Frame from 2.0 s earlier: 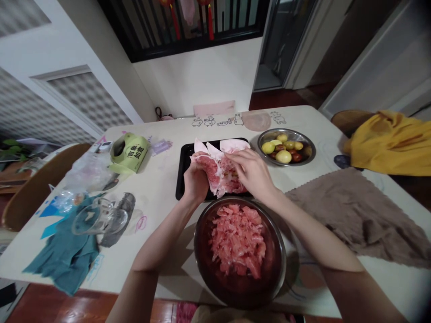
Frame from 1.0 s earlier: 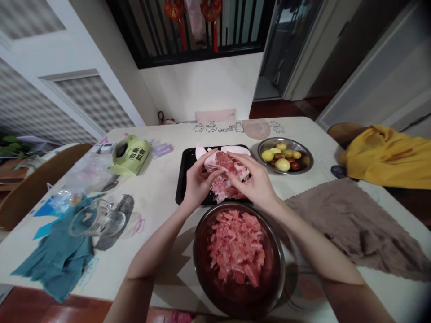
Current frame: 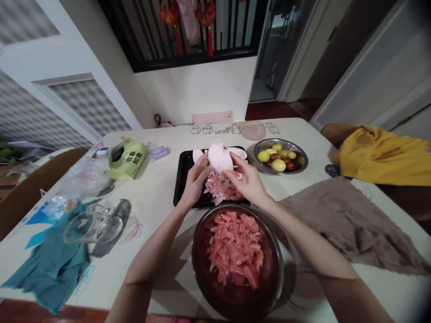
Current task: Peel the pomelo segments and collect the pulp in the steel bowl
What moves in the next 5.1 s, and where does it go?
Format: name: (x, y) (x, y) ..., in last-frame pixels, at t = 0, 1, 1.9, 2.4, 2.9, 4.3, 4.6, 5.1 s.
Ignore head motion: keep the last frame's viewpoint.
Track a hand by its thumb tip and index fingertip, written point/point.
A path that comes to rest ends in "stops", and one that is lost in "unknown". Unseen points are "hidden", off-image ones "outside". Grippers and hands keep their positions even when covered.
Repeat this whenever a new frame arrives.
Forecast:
pink pomelo segment with white pith: (220, 159) (218, 167) (212, 172) (211, 173) (212, 171) (217, 170) stops
left hand: (214, 167)/(212, 152) (224, 182)/(216, 163) (219, 182)/(214, 172) (216, 181)/(212, 174) (216, 179)/(214, 171) (221, 178)/(219, 167) (222, 179)/(220, 167) (220, 175)/(219, 168)
right hand: (223, 171)/(224, 152) (220, 181)/(220, 163) (217, 184)/(215, 163) (217, 182)/(215, 165) (221, 178)/(215, 163) (221, 174)/(218, 160) stops

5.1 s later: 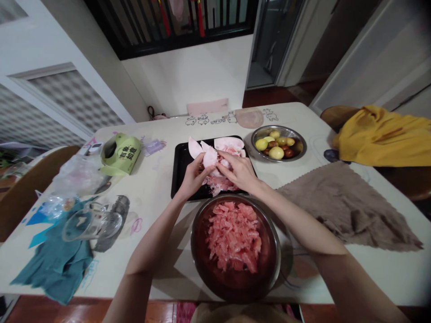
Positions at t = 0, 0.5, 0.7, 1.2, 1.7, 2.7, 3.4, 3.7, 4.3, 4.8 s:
pink pomelo segment with white pith: (213, 160) (214, 165) (212, 165) (214, 165) (213, 164) (212, 180) (211, 169) (222, 161) (249, 150) (238, 150)
strip of pomelo pith and membrane: hidden hidden hidden hidden hidden hidden hidden (189, 165) (191, 163) (198, 169)
left hand: (215, 167)/(215, 160) (221, 176)/(217, 162) (219, 173)/(214, 163) (223, 174)/(217, 162) (219, 172)/(216, 159) (219, 194)/(219, 180) (206, 173)/(197, 172) (205, 167)/(193, 167) (196, 167)/(190, 166) (188, 182)/(207, 172)
right hand: (218, 164)/(214, 152) (220, 165)/(214, 154) (218, 167)/(212, 156) (219, 167)/(214, 156) (217, 164)/(213, 154) (222, 187)/(212, 182) (222, 184)/(212, 175) (234, 170)/(226, 160) (250, 150)/(247, 143) (240, 149)/(237, 146)

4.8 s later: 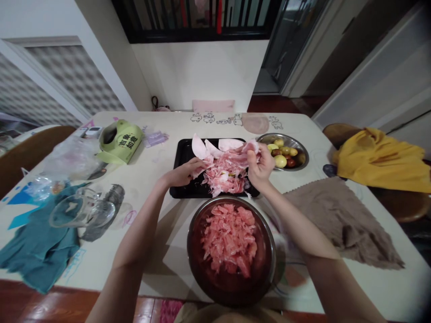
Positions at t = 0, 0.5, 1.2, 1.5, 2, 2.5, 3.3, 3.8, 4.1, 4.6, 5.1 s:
pink pomelo segment with white pith: (246, 153) (226, 163) (216, 157) (215, 158) (216, 161) (223, 160) (226, 160) (226, 161) (226, 163) (225, 175) (227, 174)
strip of pomelo pith and membrane: (202, 167) (200, 178) (200, 178) (200, 178) (200, 178) (200, 178) (200, 178) (200, 178) (200, 178) hidden hidden
small chunk of pomelo pulp: hidden hidden hidden hidden (203, 159) (200, 157) (193, 160) (187, 165) (190, 172) hidden hidden
left hand: (189, 178)/(209, 171) (225, 161)/(234, 169) (212, 169)/(216, 156) (213, 167)/(211, 158) (219, 165)/(209, 159) (214, 164)/(206, 157) (197, 165)/(197, 159) (188, 167)/(184, 162) (192, 172)/(188, 170) (224, 178)/(224, 174) (223, 177)/(227, 174)
right hand: (249, 152)/(246, 149) (231, 164)/(226, 156) (229, 159)/(220, 149) (227, 161)/(222, 152) (224, 166)/(219, 153) (231, 157)/(223, 156) (227, 163)/(226, 165) (227, 163)/(226, 165) (225, 166)/(225, 168) (232, 176)/(228, 178) (230, 176)/(228, 177)

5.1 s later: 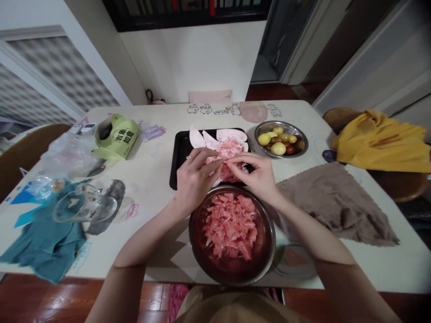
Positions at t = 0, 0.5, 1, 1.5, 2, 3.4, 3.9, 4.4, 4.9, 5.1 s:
pink pomelo segment with white pith: (225, 162) (225, 165) (224, 165) (223, 164) (223, 157) (223, 153) (224, 155) (223, 154) (224, 157) (224, 159)
left hand: (221, 165)/(225, 162) (221, 166)/(227, 168) (223, 166)/(226, 167) (224, 166)/(224, 166) (218, 160)/(220, 161) (226, 163)/(223, 146) (225, 166)/(228, 152) (218, 160)/(222, 152) (216, 164)/(229, 158) (218, 163)/(229, 158)
right hand: (229, 164)/(226, 165) (230, 167)/(223, 167) (229, 175)/(221, 169) (227, 174)/(222, 166) (233, 169)/(226, 162) (229, 158)/(224, 154) (228, 160)/(224, 157) (228, 159)/(225, 157) (229, 162)/(224, 161) (229, 163)/(224, 162)

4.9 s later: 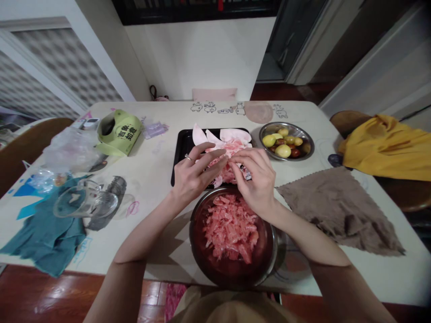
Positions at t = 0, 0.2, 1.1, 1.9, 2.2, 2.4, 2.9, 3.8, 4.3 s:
pink pomelo segment with white pith: (228, 159) (228, 160) (226, 166) (230, 162) (229, 166) (229, 167) (228, 168) (224, 158) (223, 162)
left hand: (220, 166)/(233, 160) (222, 165)/(233, 160) (227, 166)/(229, 165) (225, 164)/(230, 158) (226, 168)/(233, 162) (227, 167)/(233, 165) (228, 168)/(232, 165) (219, 160)/(224, 158) (215, 156)/(218, 158)

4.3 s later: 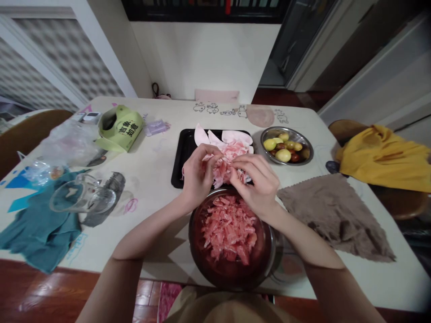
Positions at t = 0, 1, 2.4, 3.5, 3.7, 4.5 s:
pink pomelo segment with white pith: (227, 163) (232, 161) (233, 166) (235, 164) (235, 163) (238, 167)
left hand: (219, 157)/(222, 158) (230, 164)/(231, 149) (228, 164)/(228, 158) (232, 168)/(235, 166) (232, 168)/(235, 167) (234, 174)/(240, 173)
right hand: (234, 170)/(229, 169) (236, 167)/(232, 163) (238, 170)/(233, 162) (239, 164)/(238, 163) (238, 164)/(236, 160) (241, 170)/(236, 168)

